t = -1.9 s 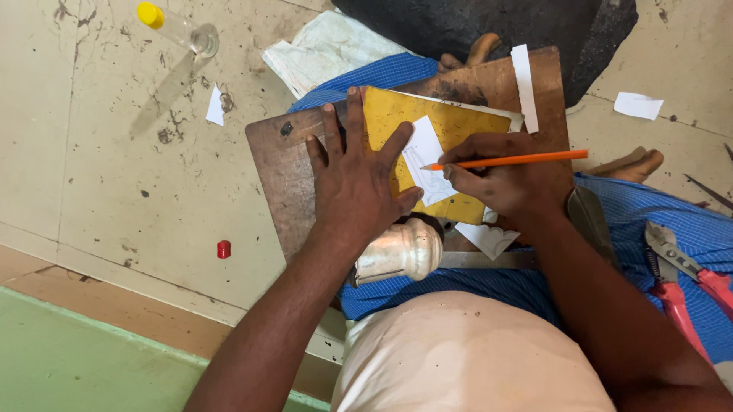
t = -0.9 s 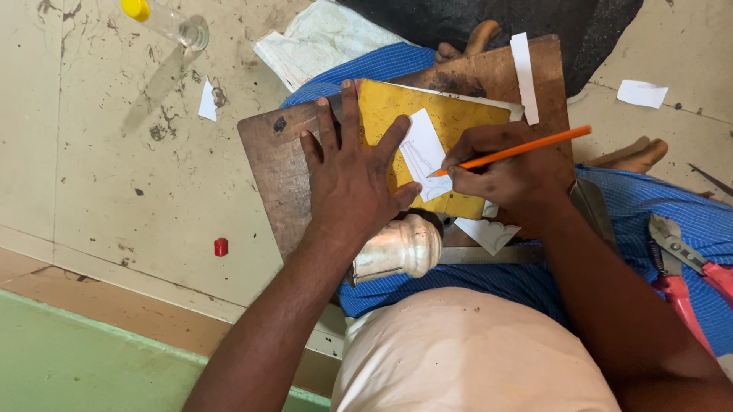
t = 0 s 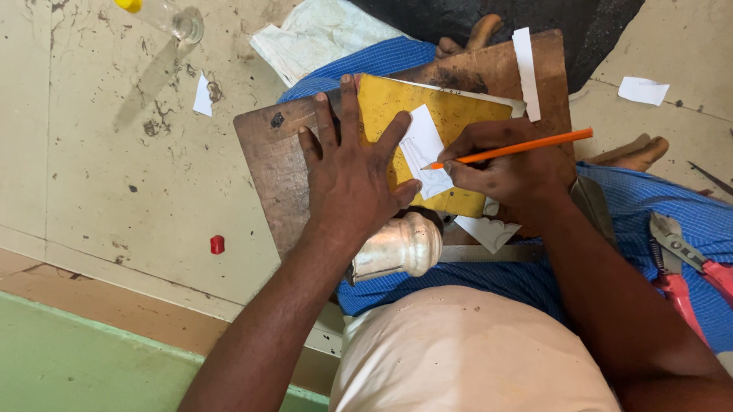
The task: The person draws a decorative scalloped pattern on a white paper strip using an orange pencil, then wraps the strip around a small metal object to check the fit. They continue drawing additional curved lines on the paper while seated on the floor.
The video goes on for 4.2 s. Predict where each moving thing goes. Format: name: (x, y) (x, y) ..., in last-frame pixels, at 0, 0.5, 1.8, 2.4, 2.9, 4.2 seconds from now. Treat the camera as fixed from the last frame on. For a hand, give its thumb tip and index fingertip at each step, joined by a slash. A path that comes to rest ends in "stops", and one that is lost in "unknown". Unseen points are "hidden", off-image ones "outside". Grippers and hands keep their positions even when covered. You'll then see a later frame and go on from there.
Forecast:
orange pencil: (507, 150) (514, 144) (522, 172) (524, 169) (522, 169) (536, 175)
right hand: (448, 169)/(450, 160) (453, 174)/(458, 163) (459, 181)/(461, 169) (462, 179)/(463, 168) (457, 179)/(459, 167) (471, 183)/(472, 174)

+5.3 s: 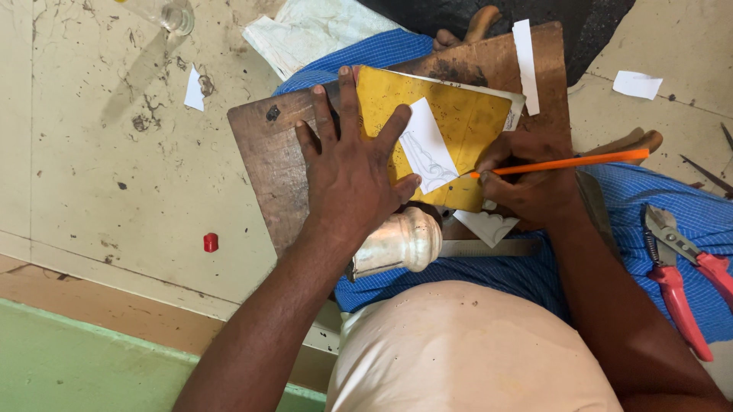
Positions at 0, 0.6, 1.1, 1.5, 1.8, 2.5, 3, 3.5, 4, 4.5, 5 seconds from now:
orange pencil: (554, 165) (492, 193) (538, 141) (525, 115) (510, 116) (521, 126) (532, 118) (573, 149) (522, 166) (526, 160) (530, 155)
white paper strip with pencil pattern: (426, 145) (433, 146) (458, 141) (466, 144) (463, 151) (438, 135) (435, 134) (433, 134) (438, 135) stops
left hand: (414, 184)/(404, 107) (423, 182)/(408, 109) (437, 179)/(407, 86) (441, 170)/(415, 94) (449, 159)/(433, 106) (420, 156)/(420, 134) (418, 156)/(417, 129) (407, 163)/(399, 132) (413, 168)/(411, 135) stops
right hand: (487, 178)/(487, 171) (467, 182)/(474, 151) (508, 143)/(506, 107) (516, 108)/(483, 101) (501, 120)/(473, 112) (489, 118)/(493, 105) (500, 96)/(490, 90) (506, 133)/(490, 129) (454, 163)/(455, 153) (457, 154)/(463, 146) (459, 151)/(463, 143)

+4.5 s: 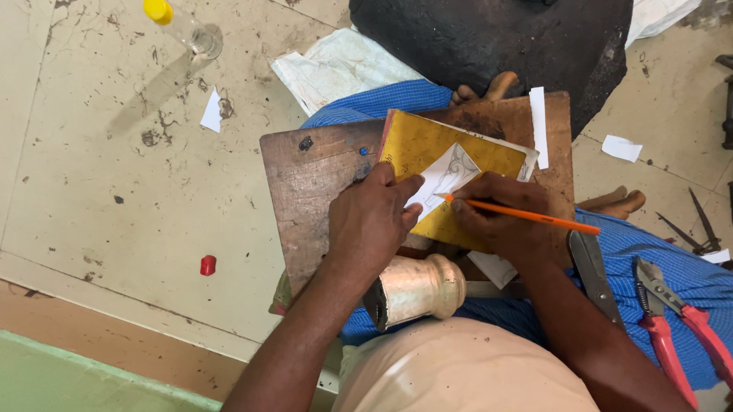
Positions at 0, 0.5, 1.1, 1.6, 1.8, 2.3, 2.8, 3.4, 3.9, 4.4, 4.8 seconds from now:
orange pencil: (518, 213) (521, 209) (537, 185) (537, 179) (538, 180) (545, 171) (545, 165) (546, 167) (545, 162) (567, 151) (527, 176)
right hand: (456, 201)/(462, 195) (459, 200)/(462, 192) (473, 185)/(474, 173) (473, 180)/(476, 170) (474, 181)/(477, 172) (480, 170)/(483, 160) (482, 161)/(484, 153) (482, 158)/(487, 148) (482, 152)/(488, 144) (509, 136)/(502, 127) (483, 162)/(490, 139)

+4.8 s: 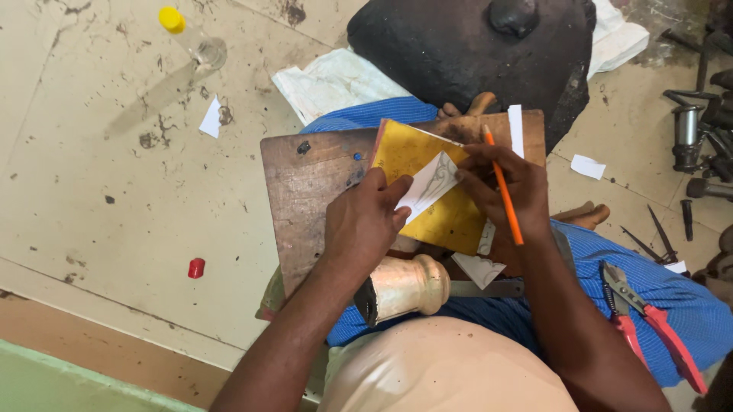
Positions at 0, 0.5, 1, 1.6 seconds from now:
orange pencil: (503, 185) (547, 201) (577, 231) (608, 198)
white paper strip with pencil pattern: (428, 187) (446, 178) (479, 186) (477, 198)
left hand: (407, 216)/(408, 180) (409, 167)/(405, 142) (492, 173)/(491, 121) (462, 199)/(465, 174)
right hand: (463, 172)/(470, 152) (494, 181)/(501, 159) (525, 204)/(526, 177) (560, 178)/(565, 149)

